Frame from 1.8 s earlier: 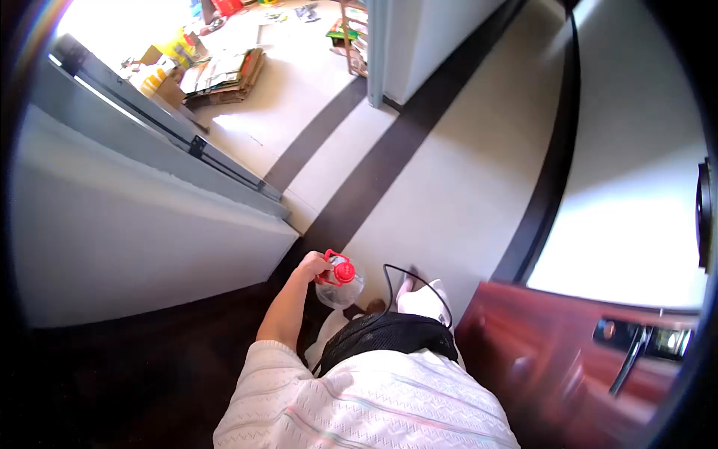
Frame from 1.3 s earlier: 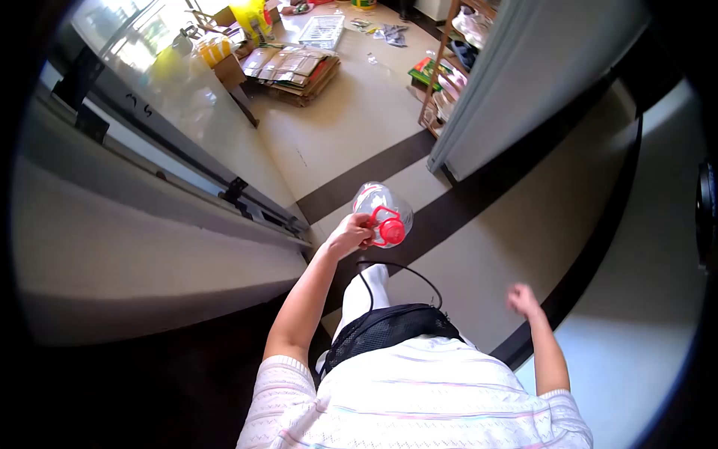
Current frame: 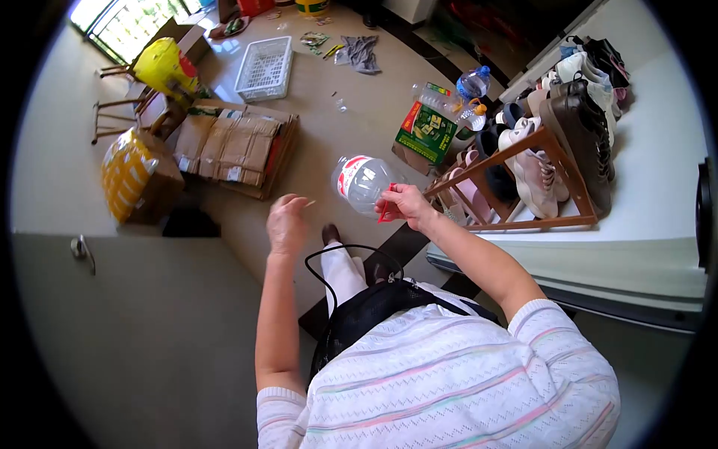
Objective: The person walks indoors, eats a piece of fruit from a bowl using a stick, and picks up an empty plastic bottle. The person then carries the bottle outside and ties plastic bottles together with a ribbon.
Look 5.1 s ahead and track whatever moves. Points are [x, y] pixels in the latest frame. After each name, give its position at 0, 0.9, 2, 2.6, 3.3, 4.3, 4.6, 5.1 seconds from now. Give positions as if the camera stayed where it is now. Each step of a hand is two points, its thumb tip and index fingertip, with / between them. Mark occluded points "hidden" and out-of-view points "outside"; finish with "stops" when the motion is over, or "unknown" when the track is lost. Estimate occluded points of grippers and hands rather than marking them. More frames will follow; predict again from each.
clear water bottle with red cap: [365, 185] [407, 59] [437, 6] [449, 24] [465, 39] [469, 45] [469, 48] [469, 53]
left hand: [299, 212]/[303, 201] [386, 50]/[385, 51] [432, 12]/[431, 14] [444, 19]/[447, 21] [452, 43]/[459, 45] [461, 50]/[466, 52] [464, 53]/[467, 57] [462, 59]/[465, 63]
right hand: [383, 195]/[382, 196] [416, 70]/[414, 72] [439, 40]/[440, 44] [456, 51]/[454, 55] [469, 68]/[469, 75] [472, 68]/[470, 73] [473, 70]/[470, 71] [465, 62]/[463, 63]

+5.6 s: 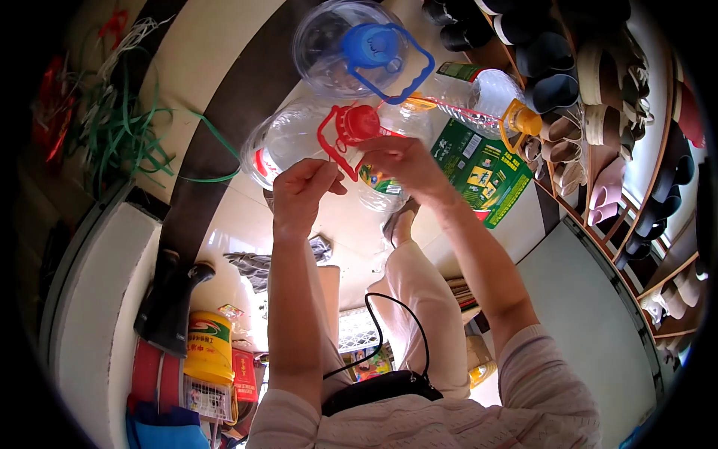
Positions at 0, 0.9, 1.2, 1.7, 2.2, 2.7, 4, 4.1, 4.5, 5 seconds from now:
clear water bottle with red cap: [298, 140] [295, 148] [294, 179] outside hidden hidden hidden hidden hidden hidden
clear water jug with blue cap: [348, 49] [348, 49] [350, 51] [380, 157] hidden hidden hidden hidden hidden hidden
oil bottle with yellow cap and green-red label: [387, 174] [387, 174] [403, 211] [447, 416] hidden hidden hidden hidden hidden hidden
oil bottle with yellow cap and green label: [485, 98] [485, 98] [487, 107] [467, 148] [534, 231] hidden outside hidden hidden hidden
thin pink-red ribbon: [409, 121] [362, 129] [440, 196] [500, 386] hidden hidden hidden hidden hidden hidden
left hand: [331, 167]/[337, 169] [326, 175]/[333, 173] [339, 184]/[345, 182] [361, 413]/[378, 409] unknown
right hand: [372, 160]/[361, 152] [409, 132]/[412, 131] [494, 223]/[493, 226] [594, 363]/[594, 357] unknown

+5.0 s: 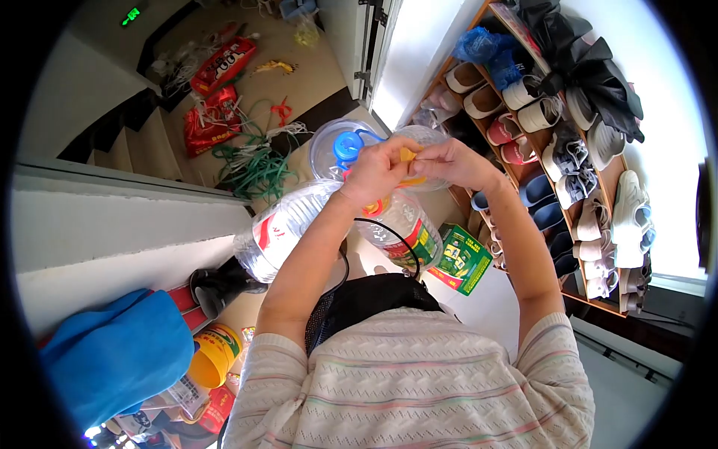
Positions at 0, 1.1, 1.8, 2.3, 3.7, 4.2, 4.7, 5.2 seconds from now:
clear water bottle with red cap: [287, 227] [291, 203] [286, 195] [290, 193] [289, 201] [284, 202] [283, 202] [290, 203]
clear water jug with blue cap: [343, 149] [365, 142] [358, 136] [361, 134] [358, 140] [351, 145] [350, 148] [357, 155]
oil bottle with yellow cap and green-red label: [402, 230] [389, 235] [383, 236] [389, 236] [384, 238] [371, 237] stops
oil bottle with yellow cap and green label: [424, 155] [440, 187] [435, 183] [438, 178] [430, 186] [418, 188] [416, 189] [422, 197]
thin pink-red ribbon: [411, 164] [423, 168] [424, 164] [421, 163] [418, 155] [425, 153] [425, 163] [419, 164]
left hand: [410, 167]/[416, 153] [414, 177]/[418, 174] [415, 164]/[415, 162] [413, 160]/[412, 158] [415, 161]/[415, 160] [407, 161]/[408, 164] [407, 168]/[411, 168] [403, 171]/[406, 173]
right hand: [418, 172]/[415, 174] [431, 182]/[431, 175] [431, 153]/[424, 149] [426, 161]/[421, 161] [427, 155]/[426, 149] [447, 143]/[438, 145] [453, 154]/[445, 155] [439, 155]/[432, 157]

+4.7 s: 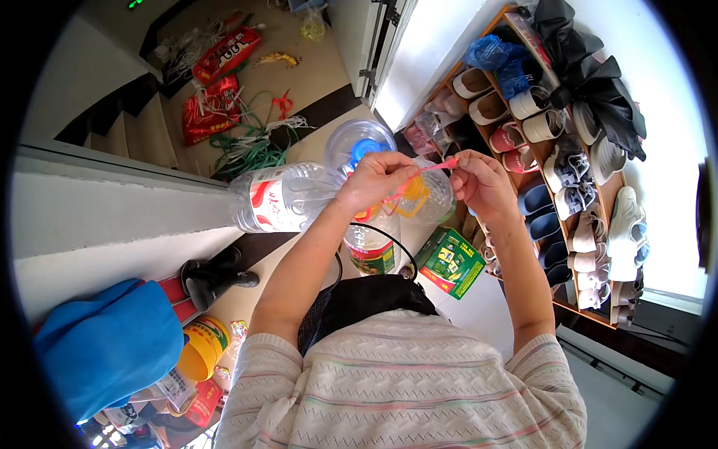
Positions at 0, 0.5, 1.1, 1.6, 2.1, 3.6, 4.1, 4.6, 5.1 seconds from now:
clear water bottle with red cap: [287, 198] [294, 199] [301, 181] [284, 182] [248, 188] [357, 401] [362, 430] [344, 421] [339, 393]
clear water jug with blue cap: [360, 147] [367, 154] [375, 140] [348, 142] [295, 137] [310, 378] [328, 439] [339, 446] [343, 428]
oil bottle with yellow cap and green-red label: [372, 241] [376, 243] [374, 228] [355, 235] [314, 221] [353, 353] [325, 407] [308, 429] [311, 422]
oil bottle with yellow cap and green label: [424, 193] [430, 202] [428, 191] [399, 189] [344, 161] [311, 345] [294, 419] outside [322, 442]
thin pink-red ribbon: [435, 167] [428, 167] [418, 163] [406, 153] [351, 151] [330, 370] [328, 438] [333, 436] hidden
left hand: [416, 171]/[419, 171] [412, 174]/[414, 176] [398, 178]/[397, 175] [406, 160]/[402, 163] [339, 154]/[341, 161] [325, 373]/[330, 372] [322, 443]/[323, 442] [337, 437]/[336, 436] [363, 406]/[358, 405]
right hand: [464, 160]/[456, 161] [450, 161]/[443, 162] [449, 151]/[440, 151] [427, 139]/[421, 141] [352, 112]/[344, 114] outside [331, 423]/[322, 420] [379, 330]/[375, 323] [371, 347]/[368, 340]

